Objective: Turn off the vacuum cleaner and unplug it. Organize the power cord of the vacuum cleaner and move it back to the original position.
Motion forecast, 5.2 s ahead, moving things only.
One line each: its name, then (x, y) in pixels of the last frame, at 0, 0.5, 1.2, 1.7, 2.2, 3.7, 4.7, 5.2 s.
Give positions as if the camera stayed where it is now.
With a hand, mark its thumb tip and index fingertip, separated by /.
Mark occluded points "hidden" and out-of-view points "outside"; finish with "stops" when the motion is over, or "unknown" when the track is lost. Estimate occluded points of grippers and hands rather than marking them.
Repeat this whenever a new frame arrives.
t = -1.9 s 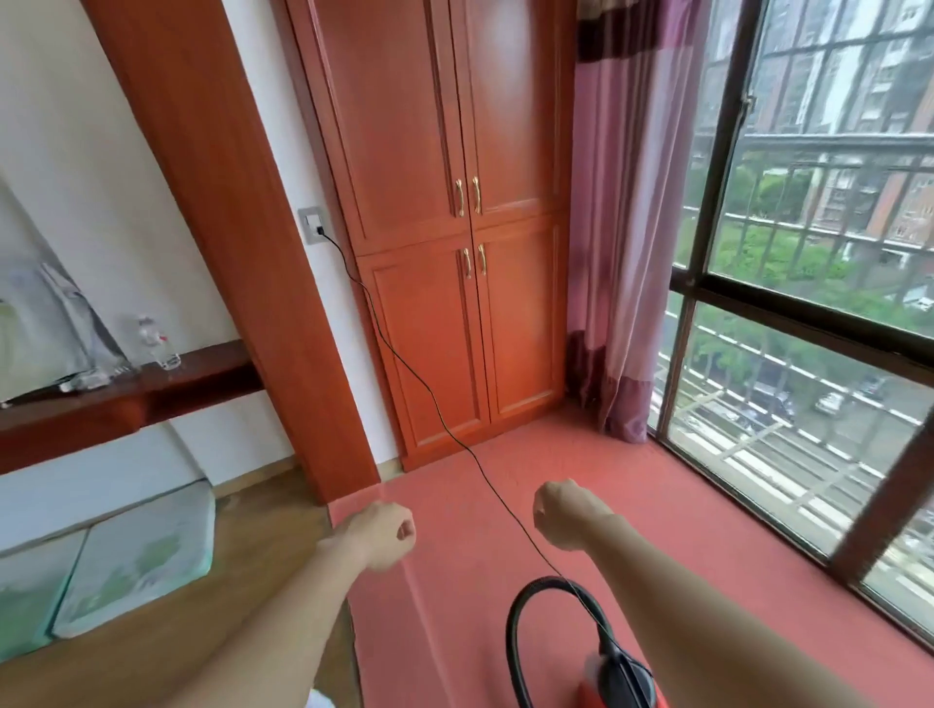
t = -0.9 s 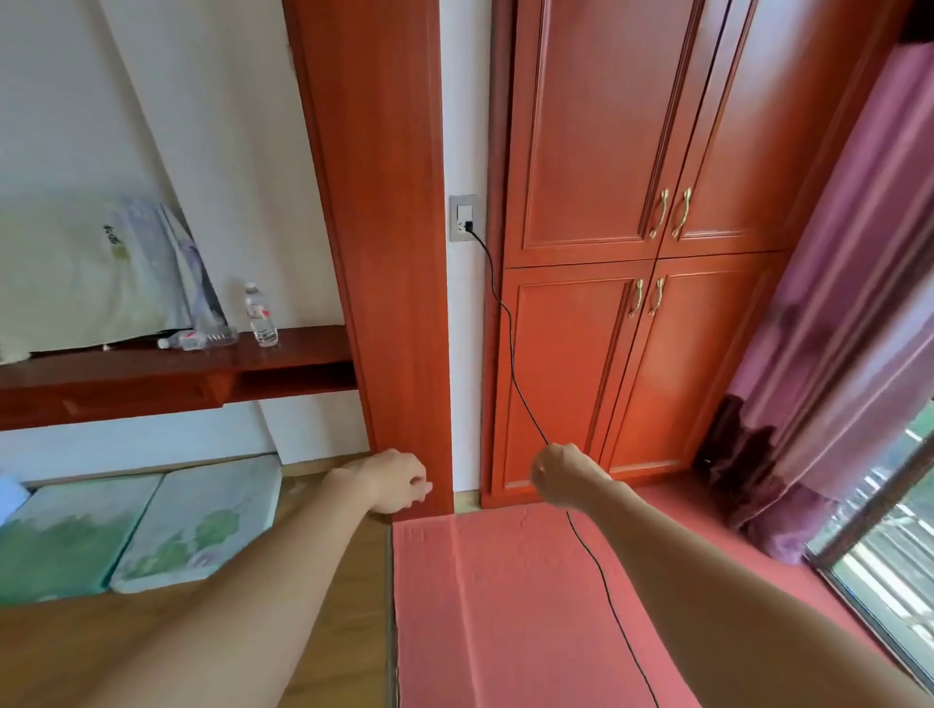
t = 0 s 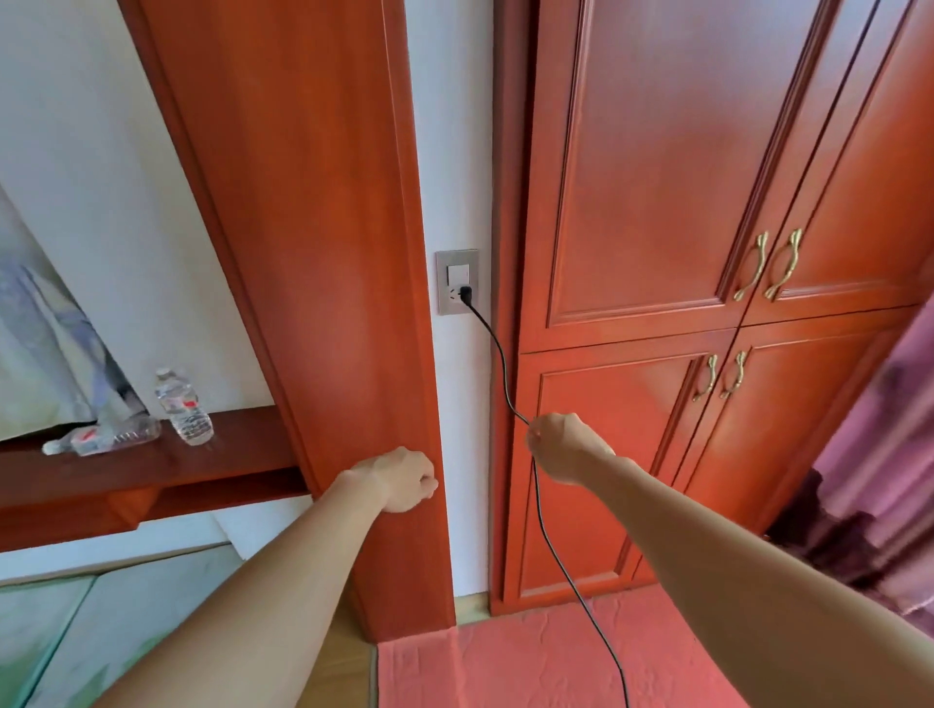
black power cord with plug: (537, 496) (503, 375) (568, 392) (829, 526) outside hidden hidden hidden
left hand: (432, 478)/(425, 495) (529, 382)/(507, 398) (576, 428)/(551, 442) (774, 571)/(722, 580) outside unknown
right hand: (537, 432)/(535, 445) (476, 306)/(476, 305) (611, 289)/(607, 308) outside unknown

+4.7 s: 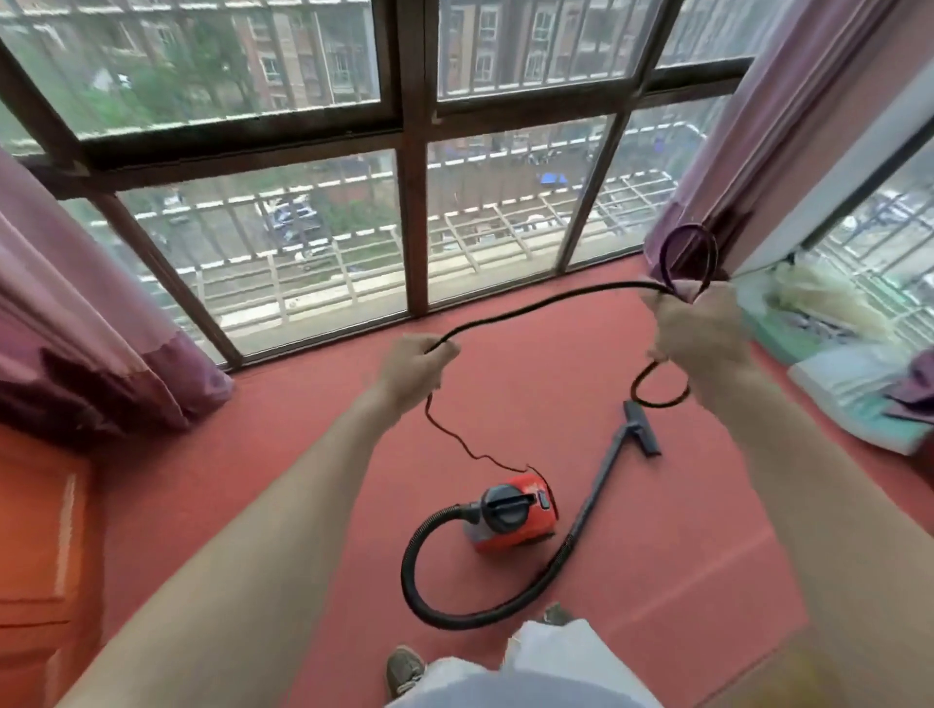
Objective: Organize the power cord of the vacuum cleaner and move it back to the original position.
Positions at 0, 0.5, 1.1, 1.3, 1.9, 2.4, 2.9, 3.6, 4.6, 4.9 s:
black power cord with plug: (606, 288) (661, 220) (682, 195) (748, 236) (694, 317) (640, 305) (703, 344) (776, 401) (583, 458) (569, 466)
left hand: (462, 341)/(445, 367) (552, 280)/(533, 288) (638, 268)/(617, 277) (637, 288)/(606, 284) (540, 323)/(517, 313) (554, 318)/(539, 294) (630, 307)/(618, 305) (750, 370)/(744, 351) (618, 497)/(614, 483) (592, 490)/(594, 490)
right hand: (636, 284)/(655, 318) (617, 262)/(662, 299) (641, 188)/(641, 233) (735, 202)/(695, 230) (697, 241)/(659, 274) (669, 222)/(609, 241) (695, 281)/(669, 315) (814, 373)/(778, 359) (607, 470)/(596, 462) (600, 470)/(584, 464)

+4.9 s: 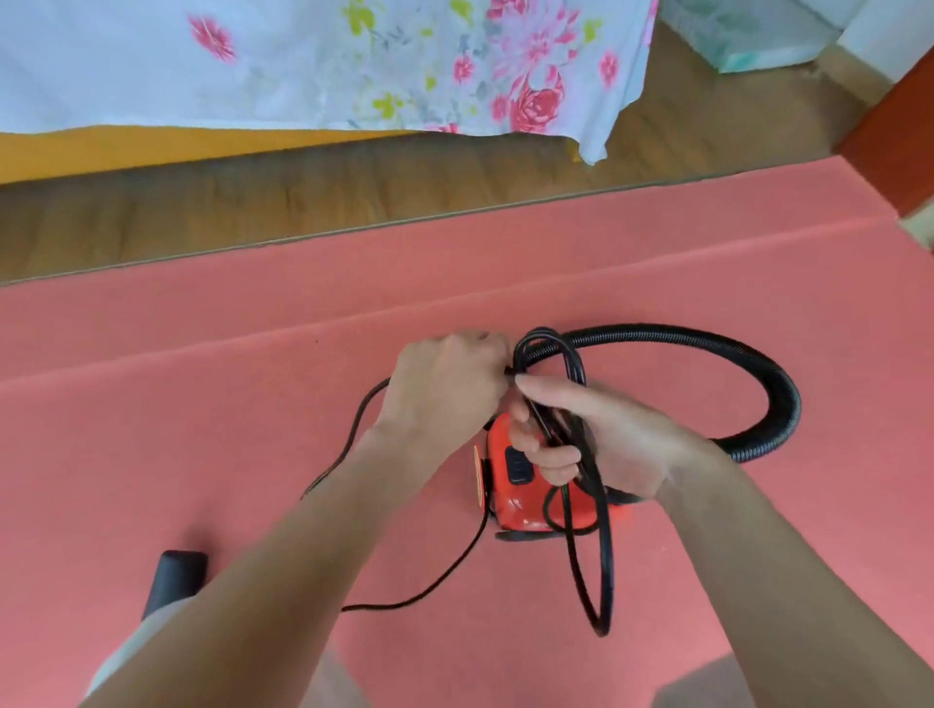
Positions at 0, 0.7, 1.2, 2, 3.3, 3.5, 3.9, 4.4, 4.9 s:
red and black vacuum cleaner: (543, 489) (543, 489) (543, 489) (543, 489) (543, 489) (543, 489) (543, 489) (554, 458) (494, 489)
black power cord with plug: (569, 431) (597, 359) (717, 323) (728, 333) (458, 416) (456, 426) (513, 513) (532, 540) (524, 492)
left hand: (499, 366)/(492, 366) (501, 350)/(474, 383) (480, 358)/(454, 389) (488, 394)/(472, 410) (443, 367)/(430, 376) (426, 359)/(420, 391) (597, 414)/(574, 413) (612, 444)/(586, 443) (543, 450)/(530, 473)
right hand: (497, 373)/(524, 420) (546, 345)/(559, 371) (696, 279)/(699, 331) (714, 280)/(697, 304) (435, 443)/(460, 469) (453, 452)/(470, 471) (480, 515)/(482, 507) (510, 552)/(508, 544) (524, 499)/(512, 471)

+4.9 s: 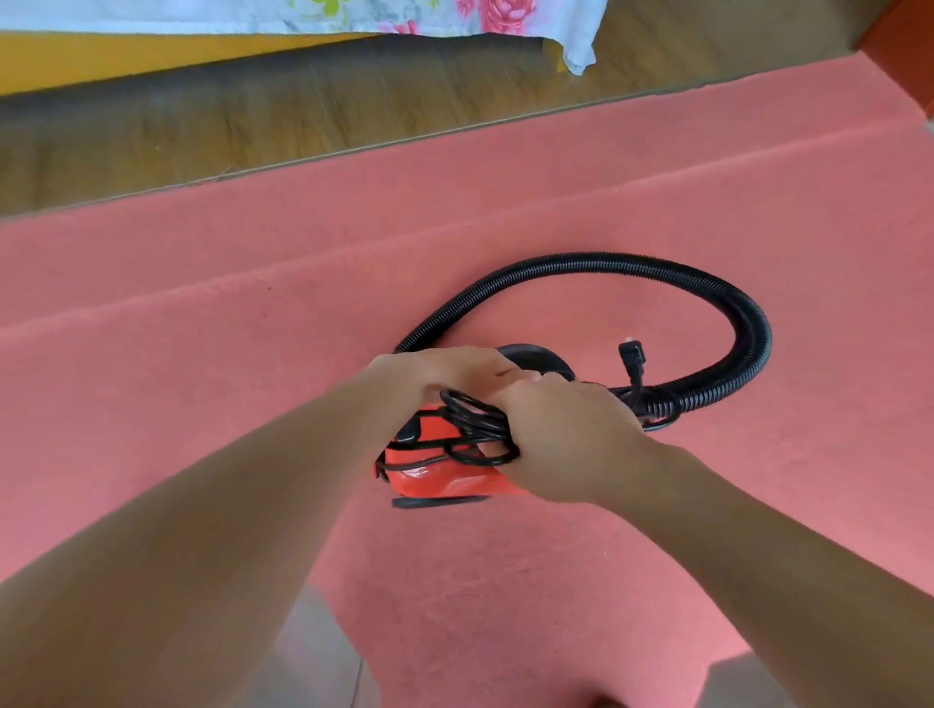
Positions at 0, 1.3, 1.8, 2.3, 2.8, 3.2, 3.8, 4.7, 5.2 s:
red and black vacuum cleaner: (474, 438) (452, 428) (429, 418) (419, 417) (432, 415) (453, 428) (460, 438) stops
black power cord with plug: (496, 431) (478, 399) (474, 400) (470, 398) (461, 405) (459, 404) (471, 388) (610, 382) (610, 376)
black vacuum wand with hose and floor nozzle: (430, 330) (430, 330) (430, 330) (274, 403) (375, 270) (479, 289) (485, 344) (473, 358) (473, 356)
left hand: (522, 384)/(507, 411) (440, 390)/(431, 389) (323, 392)/(320, 373) (310, 458)/(308, 437) (425, 294)/(406, 282) (469, 332)/(478, 297) (473, 367)/(487, 362) (454, 441)/(464, 373) (462, 398)/(473, 360)
right hand: (496, 438)/(482, 407) (504, 407)/(498, 395) (483, 396)/(476, 389) (469, 405)/(473, 393) (483, 398)/(473, 387) (494, 395)/(472, 379) (501, 404)/(504, 355) (484, 409)/(501, 361) (492, 397)/(501, 363)

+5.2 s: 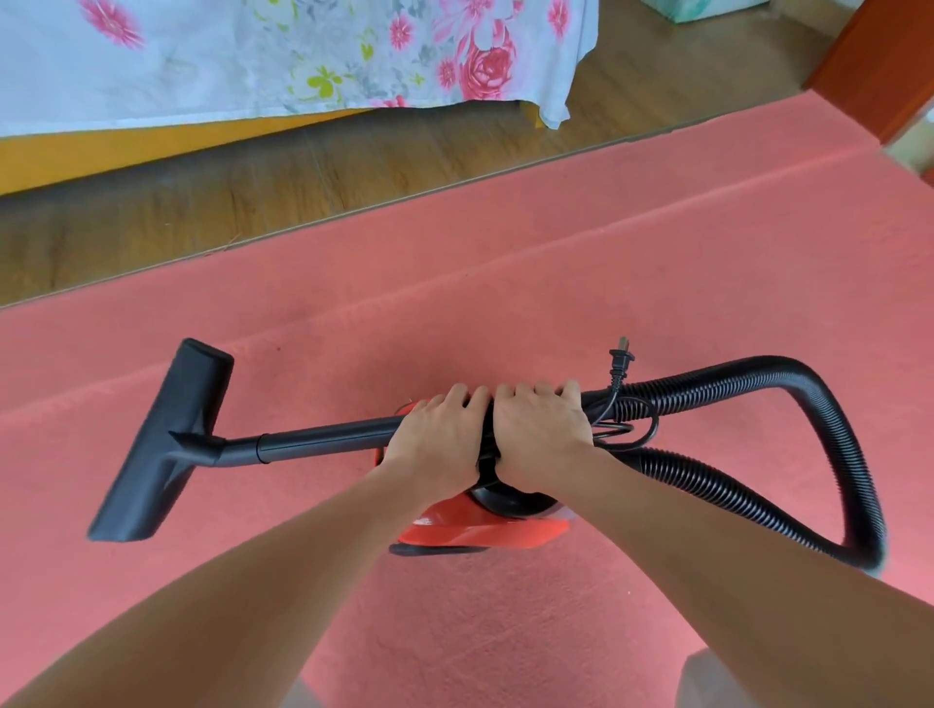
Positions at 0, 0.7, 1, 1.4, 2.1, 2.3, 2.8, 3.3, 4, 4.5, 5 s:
red and black vacuum cleaner: (482, 485) hidden hidden hidden hidden hidden outside outside outside outside outside
black power cord with plug: (616, 416) hidden hidden hidden hidden hidden outside outside outside outside outside
black vacuum wand with hose and floor nozzle: (489, 415) hidden hidden hidden hidden outside outside outside outside outside outside

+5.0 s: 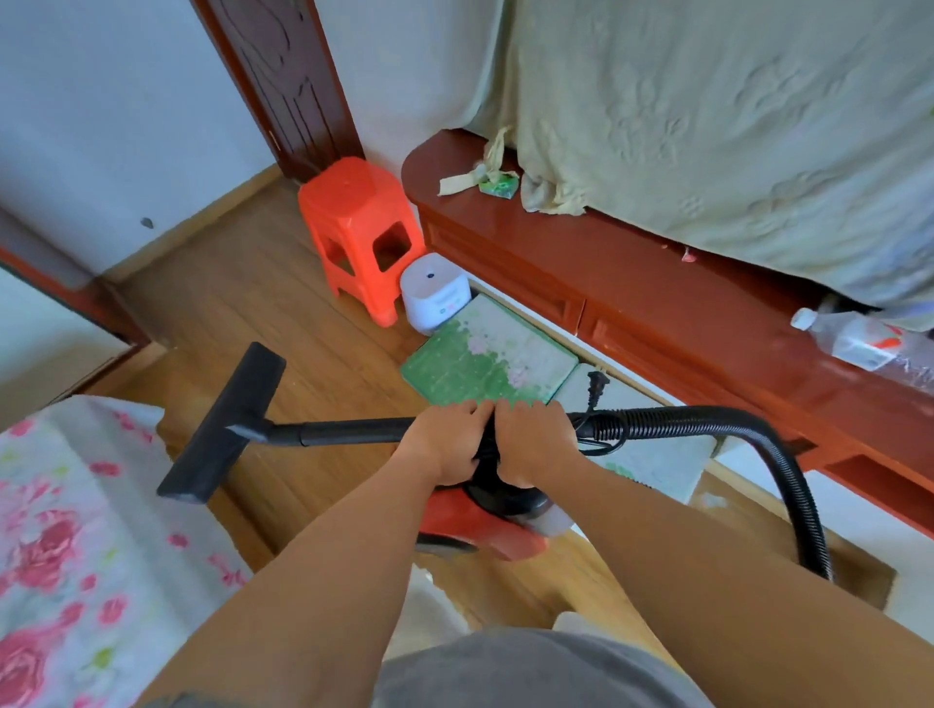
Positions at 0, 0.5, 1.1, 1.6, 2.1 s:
red and black vacuum cleaner: (485, 504) (448, 382) (523, 397) (548, 388) (546, 388)
black power cord with plug: (598, 428) (544, 381) (593, 403) (606, 383) (604, 386)
black vacuum wand with hose and floor nozzle: (492, 426) (471, 355) (545, 376) (563, 361) (564, 361)
left hand: (480, 453)/(487, 415) (458, 372)/(478, 347) (531, 385)/(548, 369) (552, 366)/(566, 352) (550, 366)/(564, 355)
right hand: (504, 450)/(507, 415) (474, 373)/(486, 348) (545, 390)/(556, 374) (568, 367)/(573, 358) (564, 369)/(572, 359)

